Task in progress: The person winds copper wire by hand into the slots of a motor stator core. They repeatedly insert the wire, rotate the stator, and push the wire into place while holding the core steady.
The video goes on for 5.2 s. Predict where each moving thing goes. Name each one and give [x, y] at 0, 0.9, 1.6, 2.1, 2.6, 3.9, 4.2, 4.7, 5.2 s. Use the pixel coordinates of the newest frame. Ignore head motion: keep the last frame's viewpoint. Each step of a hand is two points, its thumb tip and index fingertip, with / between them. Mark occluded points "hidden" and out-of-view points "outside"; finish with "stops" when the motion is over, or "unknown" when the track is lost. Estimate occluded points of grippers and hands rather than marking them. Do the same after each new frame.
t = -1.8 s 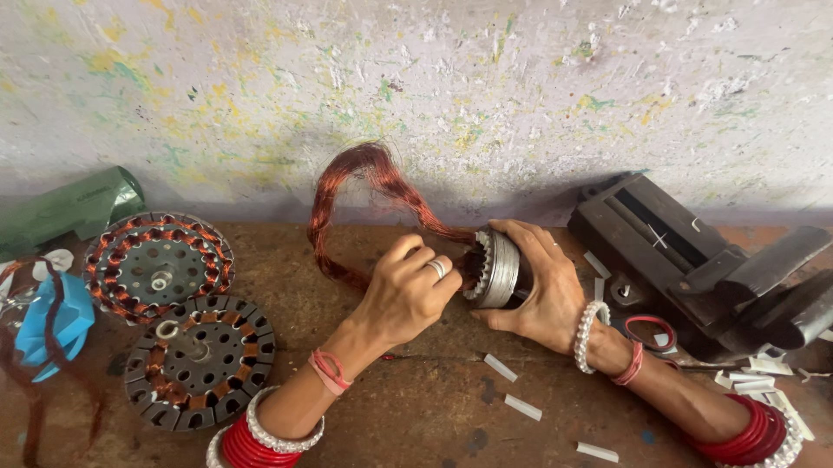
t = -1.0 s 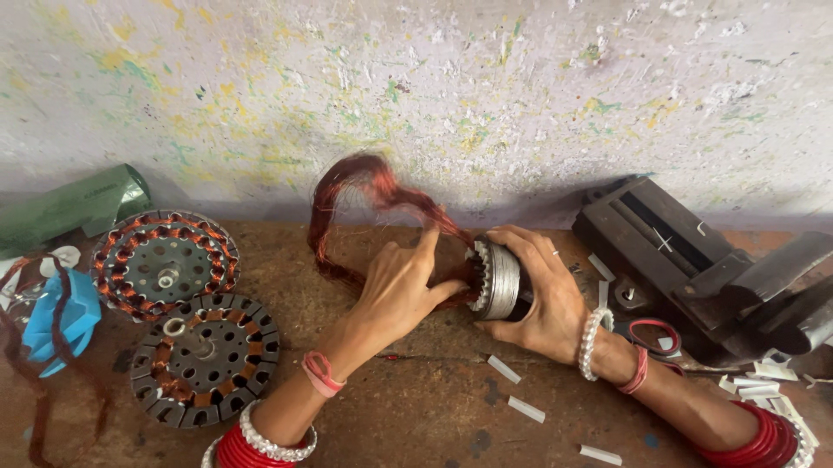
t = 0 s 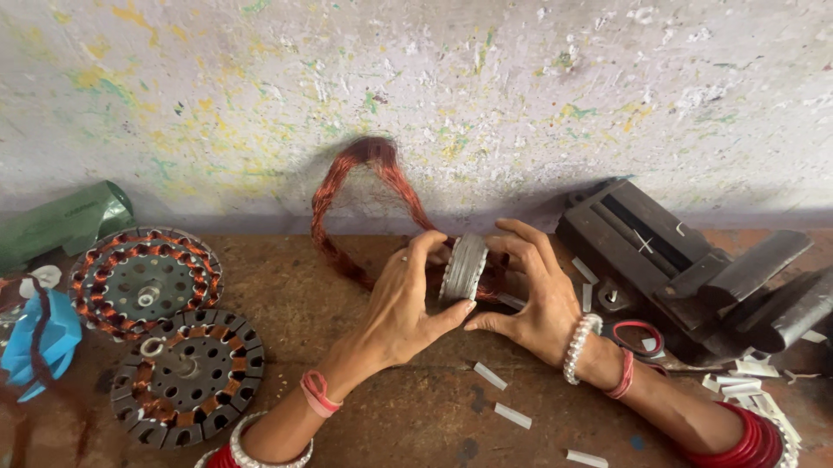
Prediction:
silver motor stator core: [465, 270] [467, 268] [469, 278] [465, 278] [466, 277] [478, 283] [470, 287] [466, 294] [456, 288]
copper wire coil: [368, 153] [380, 152] [373, 158] [377, 162] [378, 161] [394, 165] [387, 166] [390, 169] [382, 170]
left hand: [469, 310]/[441, 239] [469, 301]/[453, 257] [480, 329]/[450, 263] [472, 322]/[448, 266] [480, 331]/[444, 276] [484, 356]/[485, 248] [476, 337]/[489, 246] [470, 332]/[482, 255] [464, 332]/[467, 252]
right hand: [467, 325]/[491, 240] [493, 327]/[496, 285] [510, 295]/[490, 275] [507, 270]/[502, 250] [493, 289]/[503, 267] [500, 330]/[509, 291] [496, 311]/[507, 296] [500, 316]/[498, 297] [501, 329]/[491, 293]

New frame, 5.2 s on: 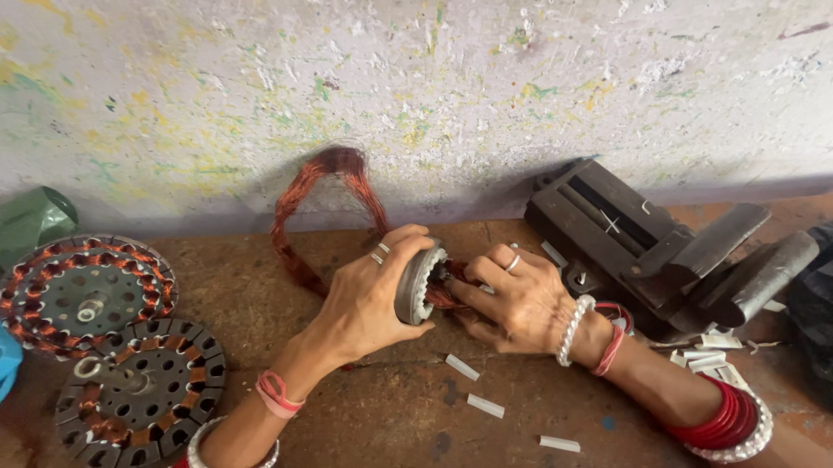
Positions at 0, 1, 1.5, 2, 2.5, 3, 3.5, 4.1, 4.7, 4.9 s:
silver motor stator core: [420, 282] [422, 295] [425, 292] [422, 292] [423, 287] [425, 282] [430, 273] [437, 275] [432, 262] [430, 264]
copper wire coil: [336, 162] [337, 176] [336, 173] [334, 169] [333, 170] [329, 173] [321, 191] [284, 232] [515, 334] [517, 335]
left hand: [431, 327]/[429, 245] [430, 330]/[437, 251] [426, 327]/[439, 251] [426, 331]/[438, 253] [431, 342]/[433, 249] [429, 343]/[429, 234] [416, 324]/[404, 231] [382, 260]/[386, 218] [423, 295]/[423, 241] [426, 294]/[423, 238]
right hand: [469, 321]/[457, 285] [465, 309]/[463, 304] [449, 331]/[447, 291] [453, 317]/[446, 305] [460, 325]/[455, 294] [455, 325]/[449, 295] [460, 294]/[460, 280] [435, 319]/[454, 242] [469, 260]/[470, 242] [471, 260]/[470, 245]

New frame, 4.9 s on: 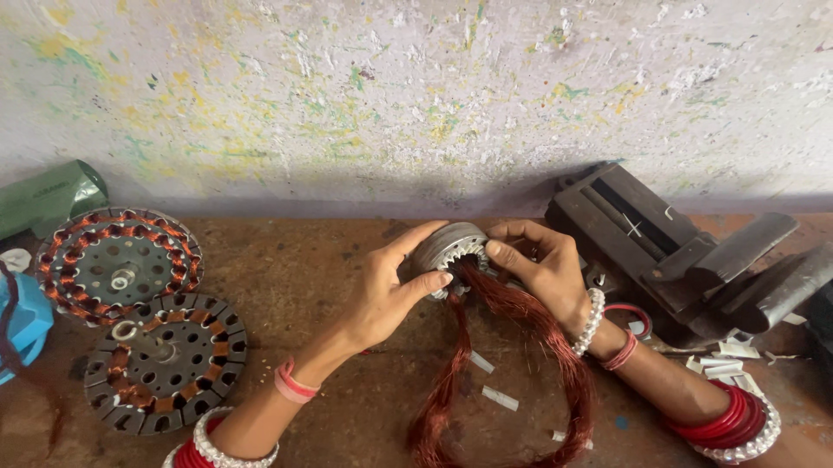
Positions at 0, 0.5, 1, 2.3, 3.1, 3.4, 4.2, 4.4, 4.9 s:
silver motor stator core: [453, 251] [411, 236] [409, 236] [415, 244] [403, 243] [407, 243] [405, 246] [400, 247] [411, 246]
copper wire coil: [536, 325] [478, 425] [467, 430] [491, 437] [491, 421] [491, 421] [496, 428] stops
left hand: [450, 279]/[449, 224] [415, 249]/[405, 212] [430, 259]/[427, 191] [437, 253]/[440, 221] [410, 241]/[428, 216] [414, 240]/[428, 216] [415, 248]/[423, 220] [404, 239]/[417, 218] [424, 244]/[429, 218]
right hand: [494, 250]/[491, 236] [466, 291]/[479, 230] [471, 272]/[484, 280] [505, 244]/[502, 230] [439, 272]/[437, 256] [442, 267]/[439, 258] [445, 279]/[449, 260] [447, 282]/[451, 263] [441, 276]/[447, 268]

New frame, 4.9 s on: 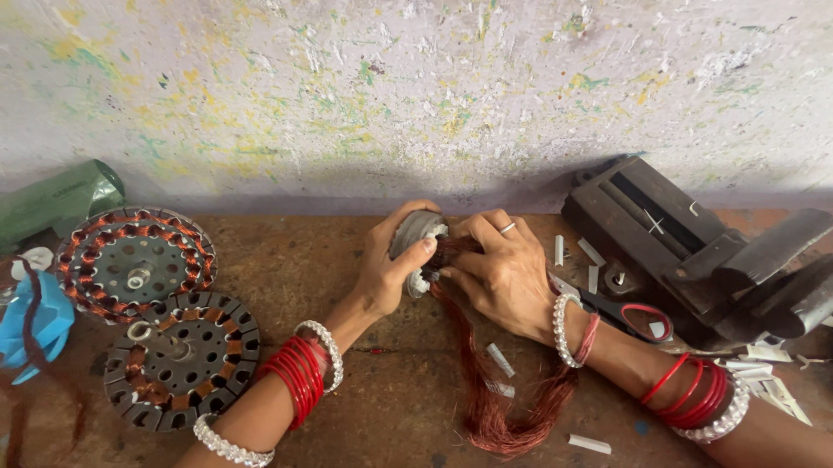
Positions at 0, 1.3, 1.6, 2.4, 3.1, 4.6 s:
silver motor stator core: [418, 246] [423, 248] [423, 250] [420, 257] [424, 255] [441, 252]
copper wire coil: [504, 434] [499, 439] [503, 435] [506, 435] [511, 431] [514, 420]
left hand: [430, 243]/[436, 216] [433, 238]/[446, 218] [436, 243]/[446, 218] [413, 319]/[433, 219] [422, 314]/[435, 213] [434, 305]/[426, 208]
right hand: [448, 276]/[455, 267] [445, 276]/[448, 263] [451, 273]/[448, 258] [455, 274]/[454, 259] [466, 273]/[458, 257] [469, 264]/[467, 252]

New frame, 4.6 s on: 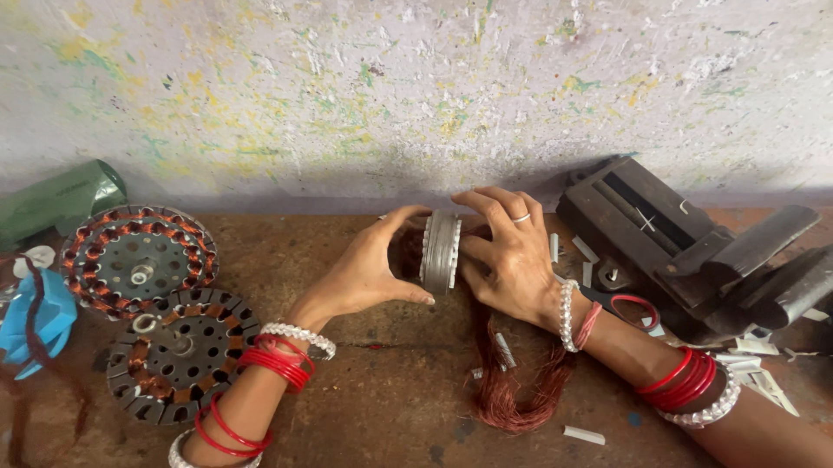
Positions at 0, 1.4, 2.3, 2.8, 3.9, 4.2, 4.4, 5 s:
copper wire coil: [512, 415] [508, 419] [514, 423] [517, 421] [523, 408] [533, 410] [534, 411] [580, 378]
left hand: [433, 303]/[425, 207] [431, 309]/[430, 211] [424, 308]/[430, 199] [427, 307]/[436, 208] [448, 305]/[437, 202] [420, 308]/[431, 202] [416, 294]/[427, 208] [411, 297]/[426, 214]
right hand: [468, 263]/[465, 250] [459, 263]/[474, 210] [465, 267]/[450, 259] [474, 263]/[459, 238] [476, 261]/[479, 231] [444, 292]/[461, 220] [457, 284]/[452, 191] [516, 225]/[482, 155]

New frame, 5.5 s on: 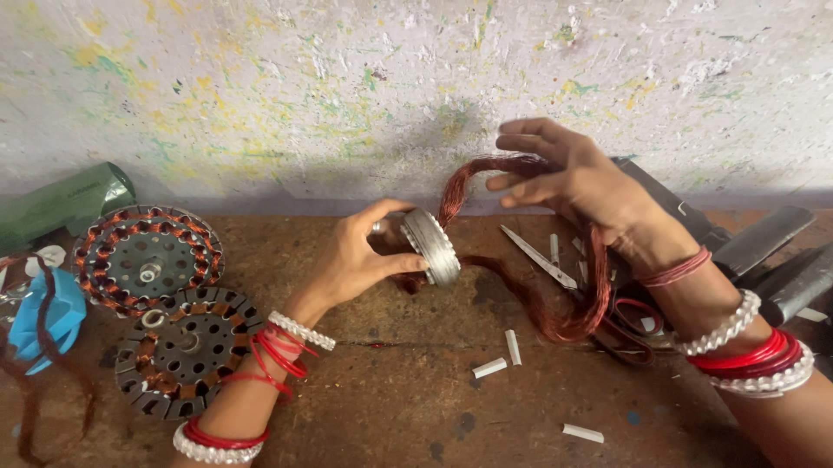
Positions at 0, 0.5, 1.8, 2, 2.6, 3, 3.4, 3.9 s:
silver motor stator core: [431, 247] [422, 257] [425, 267] [427, 267] [418, 288] [426, 274] [422, 265] [422, 261]
copper wire coil: [579, 260] [480, 172] [470, 185] [467, 186] [451, 193] [456, 181] [453, 171] [452, 171]
left hand: [426, 270]/[414, 211] [427, 287]/[413, 244] [422, 264]/[408, 267] [422, 267]/[412, 270] [428, 287]/[417, 274] [427, 306]/[414, 289] [418, 318]/[424, 245] [424, 321]/[430, 222]
right hand: [516, 190]/[497, 132] [515, 168]/[506, 143] [453, 319]/[442, 285] [464, 313]/[445, 297] [466, 316]/[444, 305] [493, 311]/[456, 297] [481, 291]/[458, 270] [457, 327]/[442, 263]

